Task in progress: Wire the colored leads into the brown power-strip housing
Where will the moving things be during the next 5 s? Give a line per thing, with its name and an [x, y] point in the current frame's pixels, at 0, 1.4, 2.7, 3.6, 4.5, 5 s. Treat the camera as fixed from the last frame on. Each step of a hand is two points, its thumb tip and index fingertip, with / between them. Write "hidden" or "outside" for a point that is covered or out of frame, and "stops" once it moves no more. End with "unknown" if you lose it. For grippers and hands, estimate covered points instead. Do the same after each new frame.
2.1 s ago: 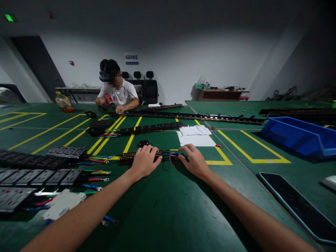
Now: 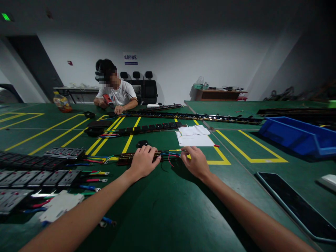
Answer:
right hand: [182, 153]/[180, 152] [181, 153]/[180, 151] [180, 157]/[180, 160] [181, 152]/[179, 149] [180, 153]/[178, 153] [180, 152]/[186, 157]

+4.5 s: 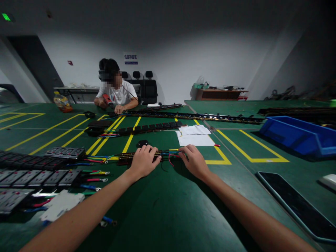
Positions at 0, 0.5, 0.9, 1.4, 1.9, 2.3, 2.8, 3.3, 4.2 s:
right hand: [180, 153]/[178, 152] [180, 151]/[186, 157] [182, 151]/[181, 149] [179, 154]/[178, 145] [180, 155]/[178, 145] [182, 152]/[181, 149] [179, 156]/[176, 154] [180, 155]/[178, 155] [180, 155]/[177, 152]

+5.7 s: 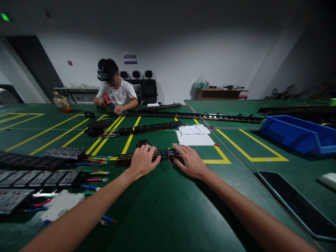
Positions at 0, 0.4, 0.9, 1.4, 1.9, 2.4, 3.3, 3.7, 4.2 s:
right hand: [175, 159]/[172, 145] [174, 160]/[171, 145] [181, 153]/[179, 149] [176, 159]/[173, 148] [181, 153]/[180, 154] [180, 156]/[178, 157] [178, 154]/[176, 148] [181, 152]/[179, 152] [177, 155]/[177, 148]

